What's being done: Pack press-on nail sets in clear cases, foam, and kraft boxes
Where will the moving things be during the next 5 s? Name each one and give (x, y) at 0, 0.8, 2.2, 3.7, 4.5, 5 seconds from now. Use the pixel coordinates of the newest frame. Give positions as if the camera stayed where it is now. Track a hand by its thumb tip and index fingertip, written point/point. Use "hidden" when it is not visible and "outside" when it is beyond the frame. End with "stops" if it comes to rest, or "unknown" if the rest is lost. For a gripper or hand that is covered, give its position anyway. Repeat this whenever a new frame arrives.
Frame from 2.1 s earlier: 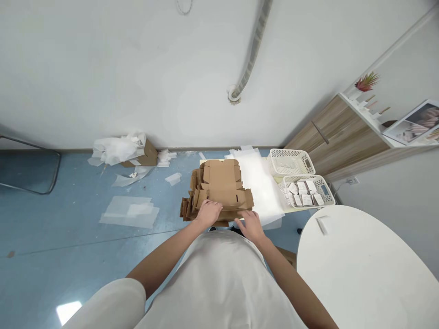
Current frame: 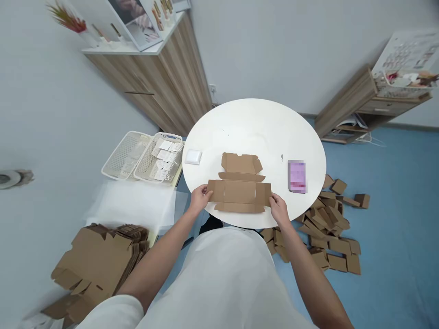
kraft cardboard mailer box: (240, 186) (243, 180) (236, 184) (232, 188) (230, 184) (232, 183)
left hand: (212, 192)/(212, 187) (224, 203)/(231, 198) (214, 192)/(214, 186) (222, 206)/(215, 185) (222, 206)/(220, 178) (222, 206)/(220, 179)
right hand: (272, 197)/(266, 194) (258, 171)/(262, 167) (244, 207)/(245, 181) (240, 215)/(238, 187) (241, 197)/(245, 192) (244, 197)/(245, 199)

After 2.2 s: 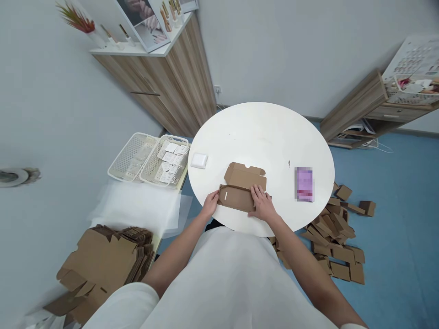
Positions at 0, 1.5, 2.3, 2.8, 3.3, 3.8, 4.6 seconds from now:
kraft cardboard mailer box: (241, 189) (237, 194) (236, 190) (238, 189) (237, 188) (247, 180) (249, 176)
left hand: (219, 198)/(218, 191) (227, 212)/(220, 190) (227, 212)/(225, 184) (227, 212)/(225, 184) (224, 204)/(218, 189) (235, 195)/(233, 184) (198, 174)/(193, 171)
right hand: (249, 214)/(251, 187) (245, 222)/(243, 193) (247, 204)/(250, 198) (250, 203)/(250, 206) (249, 203)/(254, 202) (258, 201)/(258, 197) (241, 179)/(245, 170)

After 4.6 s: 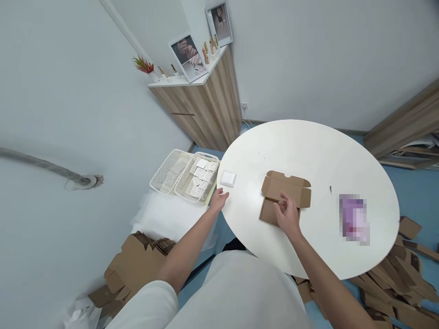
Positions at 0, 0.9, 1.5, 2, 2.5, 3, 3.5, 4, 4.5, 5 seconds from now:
kraft cardboard mailer box: (281, 200) (281, 200) (281, 200) (281, 200) (281, 200) (284, 200) (281, 212) (276, 217) (271, 213) (271, 215)
white foam-wrapped nail case: (228, 178) (230, 178) (272, 201) (280, 214) (283, 213) (283, 213) (283, 213) hidden hidden hidden
left hand: (227, 192)/(222, 189) (228, 183)/(226, 174) (265, 207)/(263, 191) (272, 222)/(275, 208) (269, 198)/(258, 186) (258, 179)/(270, 186) (254, 188)/(267, 200) (265, 215)/(259, 208) (258, 212)/(252, 204) (254, 233)/(256, 207)
right hand: (275, 205)/(279, 194) (232, 182)/(236, 181) (280, 206)/(282, 202) (288, 221)/(285, 215) (309, 209)/(318, 202) (314, 198)/(303, 191) (321, 212)/(302, 205) (299, 228)/(301, 219) (290, 225)/(293, 218) (275, 241)/(289, 221)

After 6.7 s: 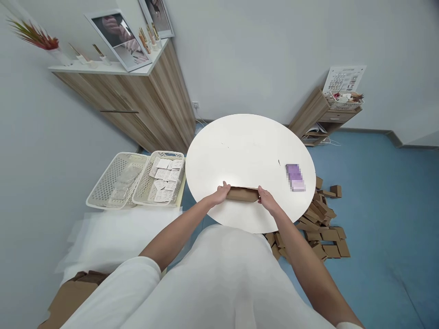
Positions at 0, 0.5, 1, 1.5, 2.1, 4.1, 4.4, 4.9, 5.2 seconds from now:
kraft cardboard mailer box: (243, 194) (240, 193) (240, 192) (239, 196) (243, 209) hidden hidden hidden hidden
left hand: (227, 186)/(227, 184) (229, 184)/(229, 183) (226, 189)/(224, 186) (227, 194)/(225, 190) (233, 215)/(227, 202) (314, 228)/(303, 220) (279, 219)/(274, 214) (217, 226)/(217, 222) (206, 227)/(204, 223)
right hand: (258, 187)/(253, 194) (257, 185)/(252, 188) (256, 189)/(253, 186) (254, 199)/(253, 191) (257, 216)/(261, 207) unknown

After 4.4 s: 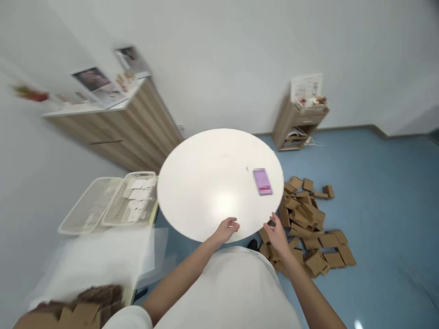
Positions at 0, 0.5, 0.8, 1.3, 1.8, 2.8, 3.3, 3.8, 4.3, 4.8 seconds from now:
card of reddish press-on nails: (136, 215) (136, 215) (136, 215) (136, 215) (136, 215) (136, 215) (140, 209) (143, 208) (118, 213) (126, 230)
left hand: (238, 225)/(237, 220) (175, 238)/(179, 235) (164, 241)/(167, 238) (147, 242)/(152, 240) (111, 258)/(118, 252) (104, 237)/(109, 234) (133, 214)/(133, 207) (136, 211)/(138, 205) (109, 219)/(109, 215) (112, 242)/(116, 243)
right hand: (265, 222)/(272, 211) (196, 240)/(198, 230) (183, 234)/(184, 227) (171, 223)/(173, 220) (132, 235)/(138, 228) (124, 212)/(129, 209) (138, 208)/(139, 205) (140, 206)/(142, 206) (108, 212)/(113, 211) (123, 229)/(133, 221)

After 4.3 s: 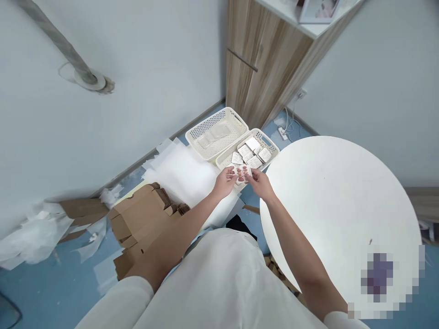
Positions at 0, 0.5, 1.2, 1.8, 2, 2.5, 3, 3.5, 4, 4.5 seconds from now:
card of reddish press-on nails: (241, 174) (259, 216) (324, 260) (354, 267) (351, 269) (340, 265) (327, 255) (302, 225) (270, 199) (269, 197)
left hand: (237, 176)/(234, 169) (250, 223)/(246, 221) (319, 268)/(308, 259) (353, 280)/(343, 264) (354, 277)/(345, 272) (341, 284)/(347, 257) (330, 269)/(337, 246) (301, 236)/(305, 218) (268, 205)/(271, 191) (267, 205)/(268, 190)
right hand: (246, 175)/(243, 171) (276, 233)/(273, 219) (355, 281)/(346, 263) (385, 285)/(374, 273) (380, 292)/(371, 278) (363, 291)/(364, 272) (333, 275)/(346, 256) (307, 240)/(316, 225) (274, 208)/(280, 196) (269, 207)/(281, 197)

